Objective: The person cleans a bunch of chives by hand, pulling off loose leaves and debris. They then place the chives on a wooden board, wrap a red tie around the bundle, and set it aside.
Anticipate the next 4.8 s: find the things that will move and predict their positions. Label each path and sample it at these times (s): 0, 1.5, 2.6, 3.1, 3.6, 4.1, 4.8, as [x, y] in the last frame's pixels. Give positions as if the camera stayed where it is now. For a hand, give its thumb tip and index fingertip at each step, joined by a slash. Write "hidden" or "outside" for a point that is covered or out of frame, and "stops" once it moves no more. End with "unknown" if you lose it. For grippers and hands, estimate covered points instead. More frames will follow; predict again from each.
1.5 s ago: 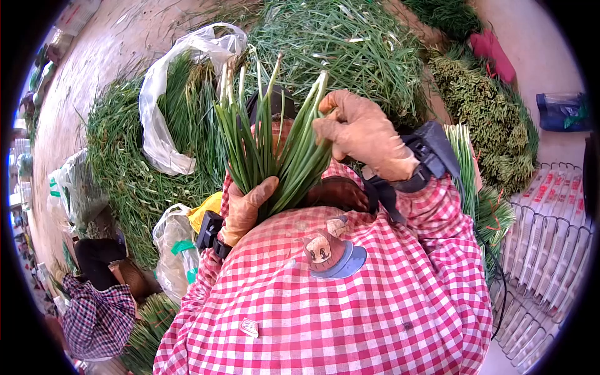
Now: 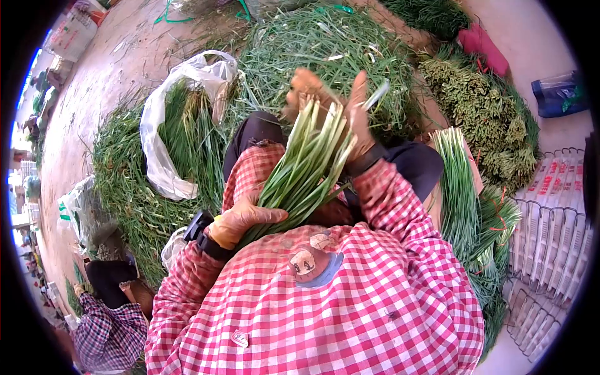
bunch of green chives: [298, 169] [283, 173] [280, 178] [281, 173] [288, 175] stops
left hand: [286, 216]/[295, 188] [257, 207]/[270, 197] [240, 204]/[265, 194] [261, 210]/[264, 200] [259, 204]/[267, 200] [275, 211]/[269, 201] [273, 208]/[272, 198]
right hand: [352, 72]/[304, 73] [350, 93]/[344, 98] [450, 90]/[432, 83] [292, 126]/[299, 134] [435, 50]/[426, 49] [307, 134]/[317, 126] [374, 84]/[364, 79]

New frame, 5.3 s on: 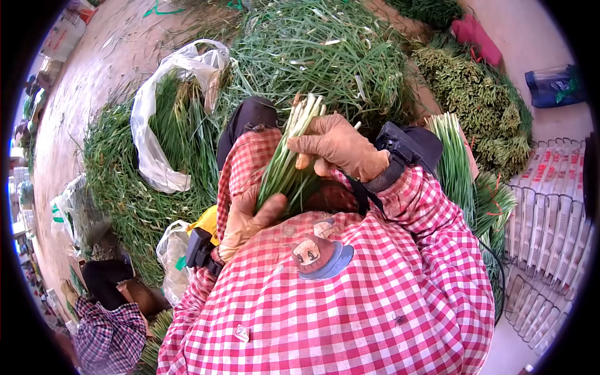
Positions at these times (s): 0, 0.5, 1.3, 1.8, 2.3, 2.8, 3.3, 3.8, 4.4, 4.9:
bunch of green chives: [287, 164] [298, 165] [298, 162] [296, 167] [288, 163] [289, 174] [289, 170] [287, 168] [256, 164] [259, 166]
left hand: [280, 194]/[283, 184] [264, 196]/[272, 188] [264, 194]/[265, 182] [268, 194]/[274, 182] [246, 184]/[265, 186] [255, 194]/[266, 192] [264, 207]/[266, 183] [253, 197]/[261, 191] [229, 185]/[256, 178] [221, 190]/[242, 176]
right hand: [290, 141]/[294, 149] [348, 88]/[343, 94] outside [306, 117]/[308, 110] [408, 14]/[397, 12] [294, 156]/[292, 138] [357, 45]/[360, 47] [302, 65]/[310, 73] [403, 60]/[404, 49] [271, 199]/[255, 180]

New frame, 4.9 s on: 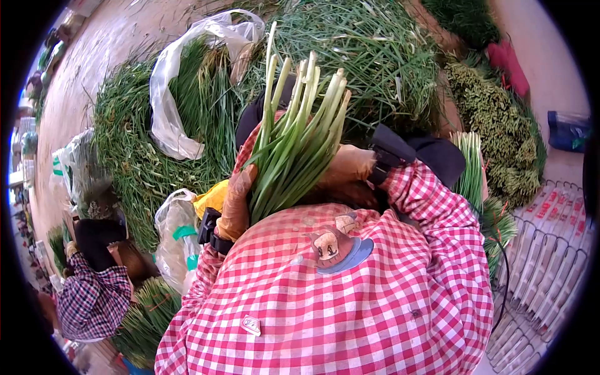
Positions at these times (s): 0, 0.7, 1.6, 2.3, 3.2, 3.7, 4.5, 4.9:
bunch of green chives: [292, 148] [297, 146] [312, 150] [299, 144] [405, 83] [387, 141] [376, 122] [401, 123]
left hand: [247, 166]/[269, 154] [257, 175]/[272, 162] [259, 182]/[277, 167] [263, 152]/[281, 145] [246, 78]/[265, 84] [245, 9]/[267, 19] [373, 62]/[399, 52] [405, 46]/[426, 61]
right hand: [297, 184]/[281, 161] [324, 123]/[323, 135] [352, 93]/[343, 89] [309, 180]/[313, 179] [408, 110]/[384, 105] [395, 181]/[369, 182] [386, 171]/[360, 165] outside

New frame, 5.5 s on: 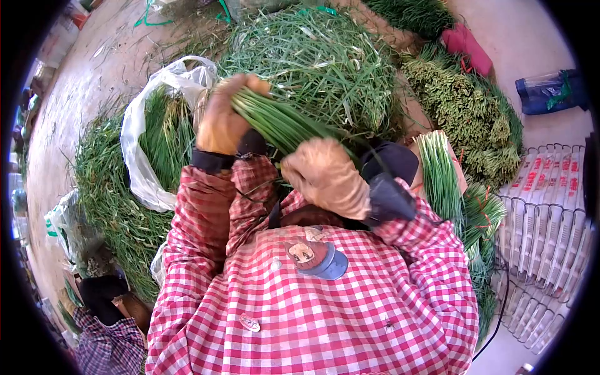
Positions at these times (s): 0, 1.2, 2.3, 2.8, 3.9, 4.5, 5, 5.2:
bunch of green chives: [286, 127] [412, 99] [444, 181] [424, 163] hidden hidden hidden [395, 140]
bunch of green chives: hidden hidden hidden hidden [176, 136] [139, 160] [172, 172] [174, 166]
left hand: [240, 75]/[250, 81] [456, 197]/[452, 185] [180, 58]/[181, 70] [109, 194]/[112, 207] [194, 127]/[168, 140] [133, 162]/[155, 153] [152, 178]/[179, 164] [152, 158]/[176, 149]
right hand: [287, 173]/[290, 167] [381, 132]/[455, 93] [426, 168]/[459, 160] [425, 169]/[444, 157] [262, 86]/[259, 55] [206, 76]/[199, 46] [142, 75]/[137, 58] [205, 44]/[207, 57]

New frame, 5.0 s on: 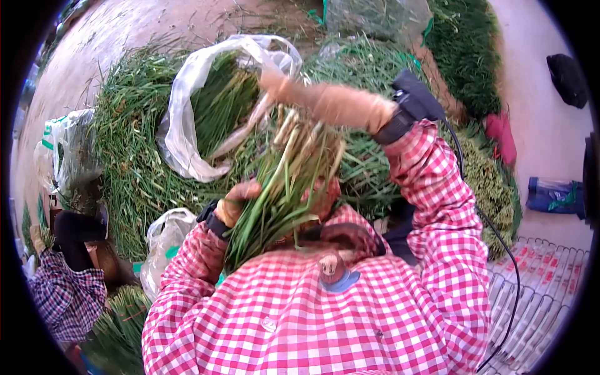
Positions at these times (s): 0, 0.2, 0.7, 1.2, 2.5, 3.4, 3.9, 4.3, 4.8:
bunch of green chives: [279, 187] [294, 188] [350, 202] [355, 187] [352, 199] [340, 192] [341, 199] [350, 197] [358, 201]
left hand: [257, 187]/[285, 180] [271, 170]/[300, 171] [335, 237]/[336, 206] [347, 221]/[339, 193] [343, 238]/[342, 210] [320, 216]/[321, 194] [309, 217]/[316, 200] [329, 223]/[335, 199] [327, 227]/[345, 209]
right hand: [314, 84]/[296, 48] [393, 101]/[365, 96] [408, 181]/[399, 182] [367, 205]/[364, 175] [372, 187]/[366, 189] [369, 202]/[370, 188] [427, 131]/[428, 127] [410, 163]/[406, 161] [376, 173]/[370, 170]

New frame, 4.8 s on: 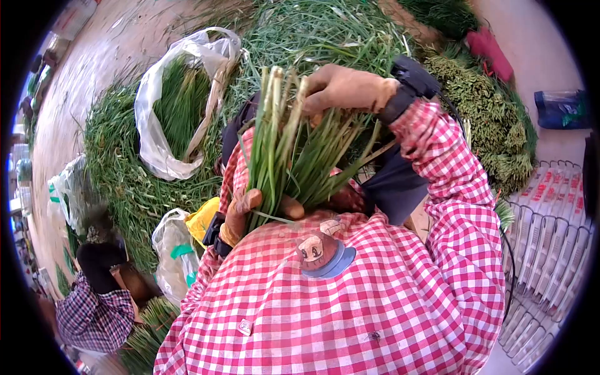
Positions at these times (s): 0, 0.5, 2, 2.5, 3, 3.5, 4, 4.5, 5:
bunch of green chives: [292, 155] [279, 160] [290, 167] [278, 159] [311, 129] [280, 146] [274, 156] [265, 150] [257, 164]
left hand: [252, 194]/[284, 169] [242, 174]/[261, 154] [268, 194]/[286, 167] [246, 183]/[267, 169] [287, 191]/[278, 144] [263, 179]/[278, 157] [266, 208]/[266, 176] [269, 205]/[259, 176] [252, 205]/[258, 181]
right hand: [304, 114]/[303, 114] [399, 39]/[408, 39] [284, 131]/[281, 126] [377, 107]/[383, 106] [320, 91]/[275, 101] [337, 97]/[326, 110] [330, 153]/[320, 156] [331, 124]/[337, 109] [302, 156]/[299, 147]

